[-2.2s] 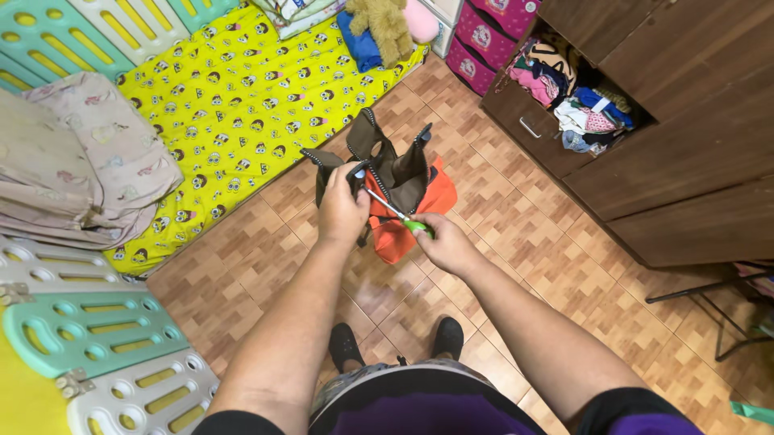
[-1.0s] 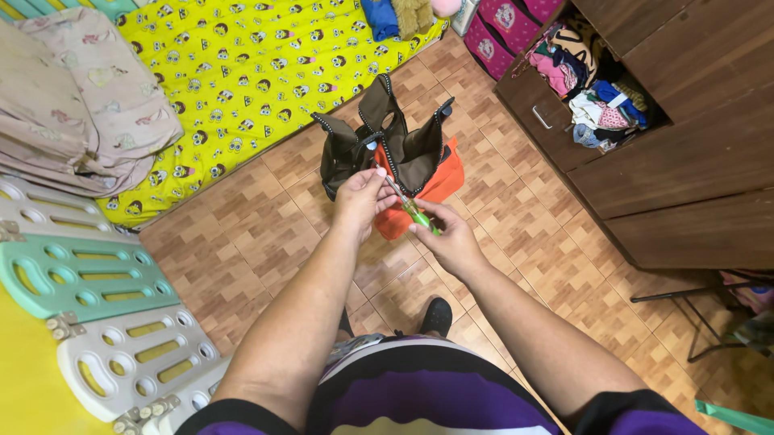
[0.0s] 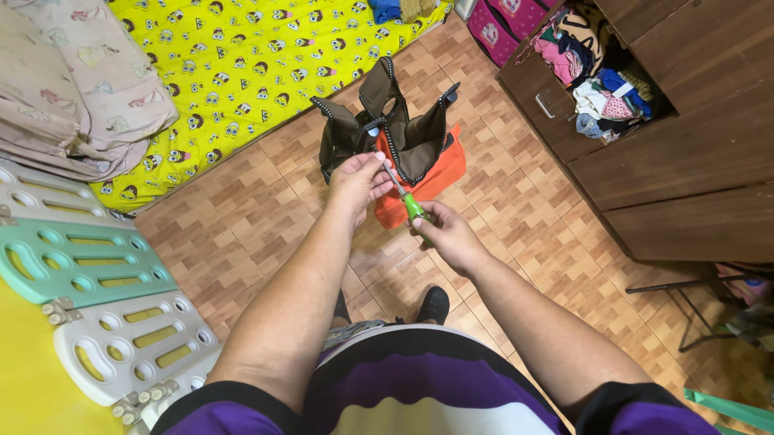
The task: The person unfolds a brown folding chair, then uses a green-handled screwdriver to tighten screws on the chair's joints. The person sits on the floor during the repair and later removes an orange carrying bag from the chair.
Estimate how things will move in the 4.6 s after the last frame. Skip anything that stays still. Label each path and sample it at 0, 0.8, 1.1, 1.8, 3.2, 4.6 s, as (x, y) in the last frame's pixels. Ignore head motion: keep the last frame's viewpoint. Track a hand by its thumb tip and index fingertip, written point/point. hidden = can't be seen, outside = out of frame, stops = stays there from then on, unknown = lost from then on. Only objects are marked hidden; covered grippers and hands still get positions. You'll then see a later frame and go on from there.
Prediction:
green-handled screwdriver: (406, 197) (407, 195) (406, 198) (409, 197) (406, 198) (425, 210)
right hand: (416, 220)/(411, 208) (416, 221)/(417, 205) (416, 222)/(415, 213) (428, 212)/(415, 211) (418, 227)/(417, 206) (418, 234)/(419, 225)

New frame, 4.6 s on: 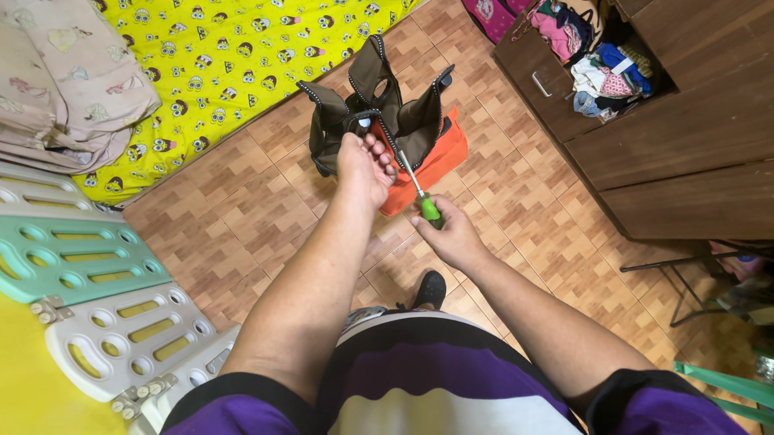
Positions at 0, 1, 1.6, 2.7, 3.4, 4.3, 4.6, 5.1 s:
green-handled screwdriver: (421, 195) (441, 175) (445, 181) (505, 199) (457, 189) (419, 205) stops
brown folding chair with orange bag: (381, 123) (381, 123) (381, 123) (392, 134) (377, 122) (377, 122) (369, 127) (366, 131)
left hand: (361, 137)/(369, 142) (403, 185)/(410, 197) (426, 193)/(425, 210) (423, 133)/(428, 118) (428, 210)/(447, 193) (384, 162)/(386, 152) (409, 156)/(409, 115) (408, 144)/(408, 129)
right hand: (414, 220)/(415, 210) (415, 203)/(418, 189) (431, 203)/(437, 196) (490, 214)/(487, 218) (438, 203)/(436, 206) (426, 221)/(408, 218) (424, 218)/(405, 214) (424, 214)/(406, 213)

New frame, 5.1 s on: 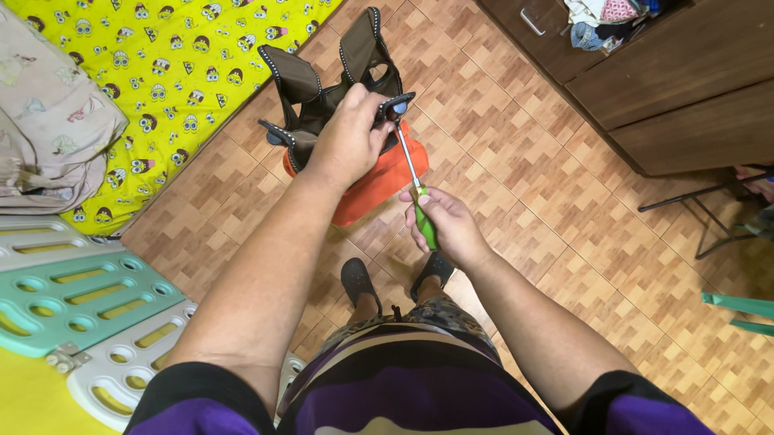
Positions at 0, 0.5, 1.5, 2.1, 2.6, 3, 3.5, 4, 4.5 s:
left hand: (390, 124)/(387, 108) (390, 124)/(390, 108) (393, 119)/(390, 105) (393, 120)/(391, 104) (393, 120)/(391, 104) (392, 118)/(391, 104) (396, 118)/(392, 95) (408, 138)/(410, 148) (409, 130)/(412, 136)
right hand: (423, 197)/(403, 199) (425, 194)/(412, 198) (424, 190)/(416, 191) (432, 191)/(415, 192) (431, 191)/(420, 189) (421, 200)/(427, 182) (438, 198)/(417, 191) (440, 193)/(417, 185) (438, 193)/(417, 199)

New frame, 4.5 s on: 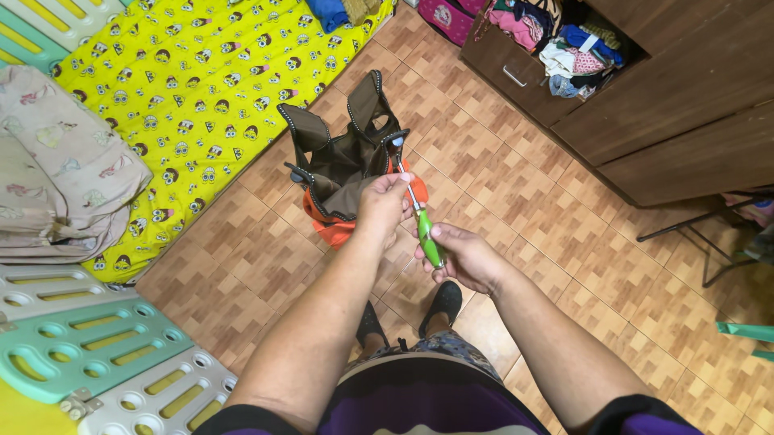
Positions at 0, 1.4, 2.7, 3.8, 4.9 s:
green-handled screwdriver: (418, 211) (421, 208) (420, 214) (476, 204) (640, 190)
left hand: (409, 174)/(412, 179) (402, 163)/(406, 165) (395, 158)/(399, 158) (431, 204)/(440, 217) (594, 206)/(577, 189)
right hand: (436, 228)/(418, 235) (438, 231)/(426, 230) (433, 237)/(431, 224) (452, 224)/(451, 212) (633, 213)/(630, 205)

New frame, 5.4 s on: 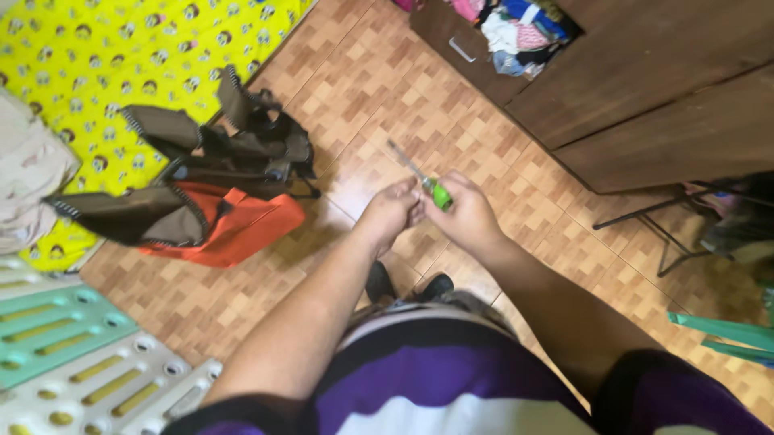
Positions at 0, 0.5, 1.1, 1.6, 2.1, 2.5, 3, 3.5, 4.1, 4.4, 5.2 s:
green-handled screwdriver: (423, 179) (420, 37) outside outside outside outside outside (241, 53) (219, 52) (255, 82) (256, 75)
brown folding chair with orange bag: (208, 175) (208, 175) (208, 175) (208, 175) (208, 175) (208, 175) (208, 175) (208, 175) (203, 169) (178, 151) (142, 106)
left hand: (415, 195)/(414, 181) (386, 68)/(381, 57) outside outside outside outside outside (250, 149)/(251, 141) (283, 187)/(267, 185) (227, 198)/(214, 194) (246, 111)/(215, 84)
right hand: (424, 202)/(430, 197) (401, 61)/(402, 63) outside outside unknown

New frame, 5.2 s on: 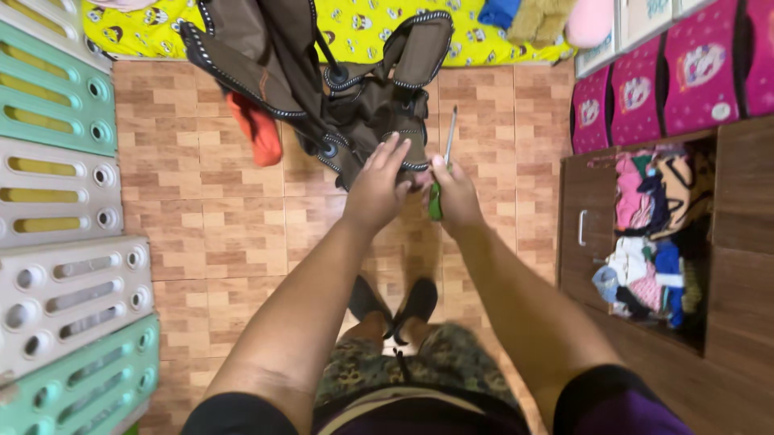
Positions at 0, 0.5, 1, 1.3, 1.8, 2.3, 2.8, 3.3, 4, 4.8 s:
green-handled screwdriver: (445, 163) (444, 182) (418, 198) (414, 204) (417, 196) stops
brown folding chair with orange bag: (327, 97) (318, 79) (330, 101) (340, 105) (341, 93) (342, 92) (343, 88) stops
left hand: (404, 185)/(406, 144) (406, 153)/(413, 132) (415, 160)/(403, 157) (412, 171)/(403, 166) (410, 157)/(404, 147) (406, 156)/(410, 145) (398, 154)/(409, 142) stops
right hand: (437, 162)/(428, 163) (441, 200)/(439, 184) (422, 214)/(424, 195) (416, 219)/(419, 198) (420, 210)/(422, 190) stops

